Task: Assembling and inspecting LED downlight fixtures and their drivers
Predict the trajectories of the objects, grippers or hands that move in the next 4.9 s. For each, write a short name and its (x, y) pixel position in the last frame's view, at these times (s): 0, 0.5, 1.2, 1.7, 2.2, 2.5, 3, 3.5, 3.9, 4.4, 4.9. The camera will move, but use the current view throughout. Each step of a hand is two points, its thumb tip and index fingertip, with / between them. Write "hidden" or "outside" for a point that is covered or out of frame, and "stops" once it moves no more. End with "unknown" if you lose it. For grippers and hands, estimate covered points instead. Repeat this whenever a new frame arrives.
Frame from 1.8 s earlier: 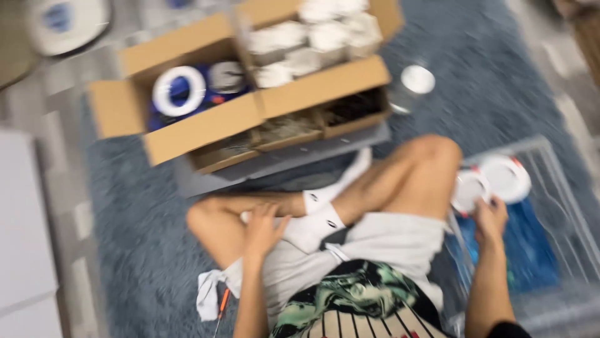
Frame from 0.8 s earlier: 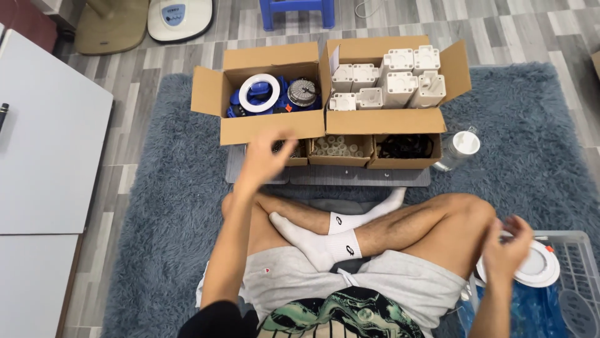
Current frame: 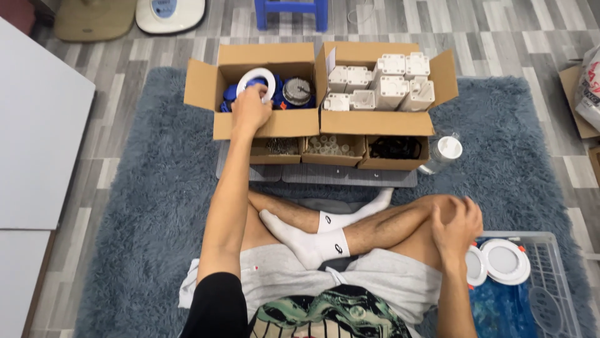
white downlight trim ring: (256, 85) (262, 90) (290, 150) (287, 147) (315, 158) (323, 161) (325, 162) (323, 170) (322, 160) (327, 132) (327, 127)
frosted diffuser disc: hidden hidden hidden (321, 152) (331, 152) (326, 160) (326, 163) (324, 171) (323, 161) (327, 132) (327, 128)
left hand: (270, 103)/(265, 91) (274, 112)/(253, 88) (282, 167)/(271, 146) (277, 161)/(267, 142) (304, 171)/(293, 150) (311, 174)/(302, 153) (311, 175)/(303, 155) (315, 177)/(308, 159) (315, 163)/(306, 141) (330, 159)/(320, 129) (328, 154)/(319, 124)
right hand: (432, 205)/(449, 197) (350, 168)/(348, 154) (322, 156)/(321, 154) (332, 149)/(327, 147) (343, 148)/(346, 137) (339, 153)/(339, 144) (334, 156)/(340, 136) (330, 165)/(333, 141) (335, 154)/(338, 134) (340, 128)/(341, 120) (340, 138)/(346, 123)

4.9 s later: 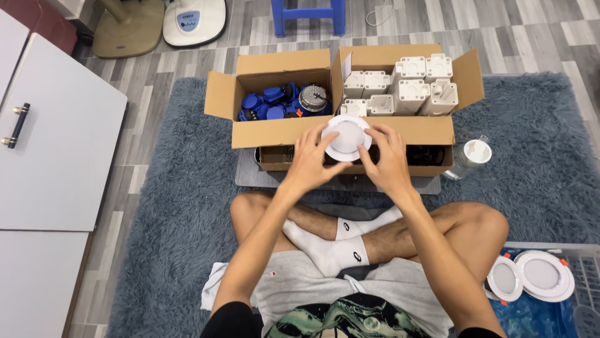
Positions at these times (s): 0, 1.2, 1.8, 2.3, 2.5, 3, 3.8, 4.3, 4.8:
white downlight trim ring: (346, 137) (347, 142) (347, 142) (347, 142) (347, 142) (347, 142) (344, 145) (349, 146) (366, 188)
grey finned downlight body: (313, 98) (310, 91) (356, 167) (363, 148) (360, 141) (348, 135) (346, 139) (351, 143) (350, 177)
left hand: (347, 162)/(338, 133) (321, 110)/(311, 71) (351, 193)/(356, 141) (353, 159)/(351, 128) (348, 140)/(348, 122) (341, 139)/(337, 125) (336, 142)/(336, 126) (347, 159)/(353, 124) (357, 201)/(354, 155)
right hand: (359, 146)/(365, 131) (377, 167)/(381, 153) (368, 167)/(374, 147) (376, 148)/(382, 133) (370, 140)/(376, 124) (358, 136)/(363, 125) (355, 140)/(359, 129) (355, 140)/(358, 130) (367, 211)/(380, 145)

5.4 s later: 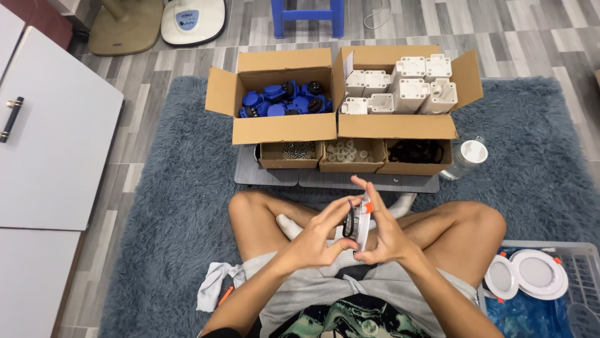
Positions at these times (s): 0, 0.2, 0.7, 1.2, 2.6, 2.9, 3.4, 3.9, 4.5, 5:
white downlight trim ring: (364, 224) (365, 226) (368, 225) (369, 219) (525, 269) (511, 267) (506, 263) (511, 261) (505, 273) (500, 278)
frosted diffuser disc: hidden hidden hidden hidden (526, 269) (512, 267) (506, 263) (511, 260) (504, 272) (501, 278)
left hand: (359, 244)/(359, 200) (361, 247)/(360, 204) (364, 250)/(363, 208) (370, 246)/(363, 207) (392, 336)/(383, 308) outside/(397, 309) (395, 335)/(395, 309) outside/(401, 325) (358, 265)/(354, 251) (330, 250)/(329, 243)
right hand: (351, 260)/(367, 181) (354, 264)/(368, 185) (372, 248)/(369, 199) (367, 242)/(368, 197) (536, 279)/(543, 274) (524, 274)/(533, 273) (514, 271)/(521, 269) (521, 268)/(528, 266) (519, 278)/(522, 277) (514, 283)/(518, 287)

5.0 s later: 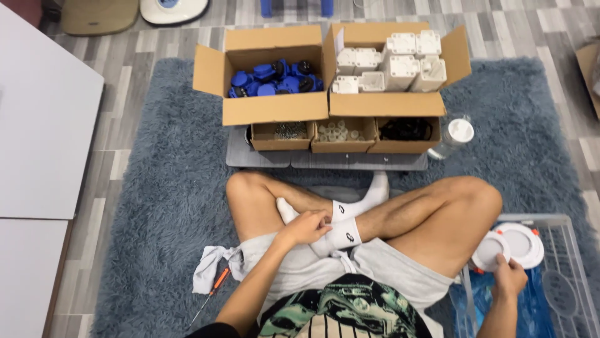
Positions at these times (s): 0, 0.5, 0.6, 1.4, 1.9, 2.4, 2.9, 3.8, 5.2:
white downlight trim ring: (490, 251) (481, 240) stops
blue and black socket insert: (264, 71) (264, 71) (264, 71) (263, 67) (279, 122) (311, 160) (314, 161) (323, 163) (327, 156)
black rubber gasket: hidden hidden hidden hidden hidden hidden hidden (401, 131) (335, 173)
left hand: (327, 229)/(327, 221) (297, 135)/(298, 126) (288, 105)/(287, 98) (267, 75)/(264, 58) (270, 118)/(279, 116) (314, 172)/(316, 152) (329, 178)/(324, 153) (334, 181)/(325, 154) (328, 177)/(319, 159)
right hand: (502, 255)/(506, 259) (506, 219)/(517, 217) (494, 204)/(504, 199) (442, 184)/(455, 178) (444, 145)/(447, 135) (391, 122)/(399, 133) (383, 117)/(400, 122) (399, 143)/(402, 127) (349, 174)/(347, 168)

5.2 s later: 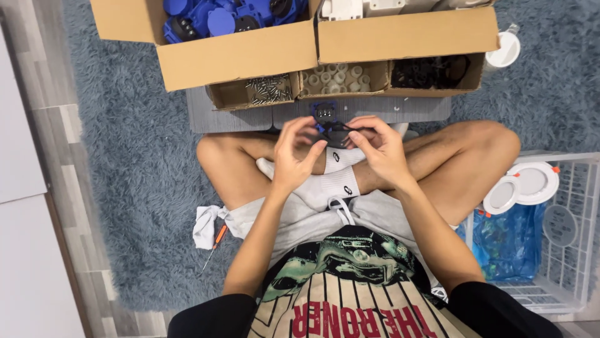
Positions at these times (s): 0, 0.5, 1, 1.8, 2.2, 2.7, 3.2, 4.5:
blue and black socket insert: (324, 115) (324, 115) (325, 121) (324, 121) (324, 120) (322, 122) (321, 123) (303, 161)
black rubber gasket: (336, 134) (329, 129) (325, 123) (324, 124) (324, 123) (322, 124) (321, 126) hidden
white plastic socket housing: (386, 6) (386, 6) (386, 6) (386, 6) (386, 6) (386, 6) (386, 6) (468, 147)
left hand: (326, 141)/(314, 118) (320, 135)/(321, 130) (315, 125)/(318, 124) (314, 129)/(318, 131) (317, 135)/(317, 133) (333, 138)/(311, 109) (332, 140)/(313, 112) (310, 171)/(296, 145)
right hand: (353, 132)/(350, 124) (340, 134)/(339, 127) (337, 123)/(334, 121) (337, 125)/(335, 126) (337, 128)/(335, 129) (334, 128)/(332, 128) (340, 128)/(337, 127) (468, 96)/(467, 48)

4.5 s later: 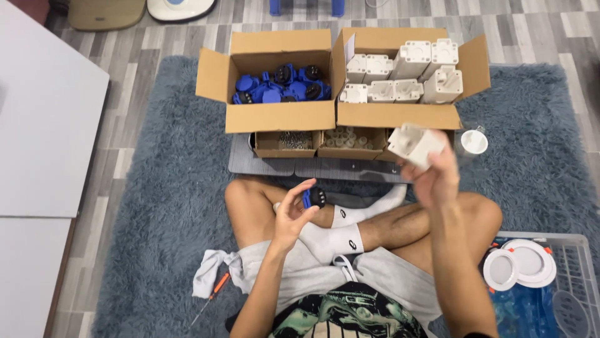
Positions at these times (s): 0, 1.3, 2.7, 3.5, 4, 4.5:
blue and black socket insert: (314, 198) (346, 219) (303, 222) (302, 220) (302, 216) (306, 216)
white plastic socket housing: (415, 146) (354, 226) (319, 222) (318, 221) (319, 217) (321, 216)
small translucent cable gland: hidden hidden hidden hidden (339, 201) (332, 214)
left hand: (318, 207)/(310, 186) (349, 233)/(346, 208) (306, 214)/(315, 204) (306, 211)/(313, 203) (308, 206)/(313, 199) (315, 206)/(315, 197)
right hand: (430, 153)/(427, 128) (336, 233)/(353, 205) (343, 144)/(346, 146) (338, 135)/(350, 134) (336, 201)/(335, 194) (329, 222)/(332, 211)

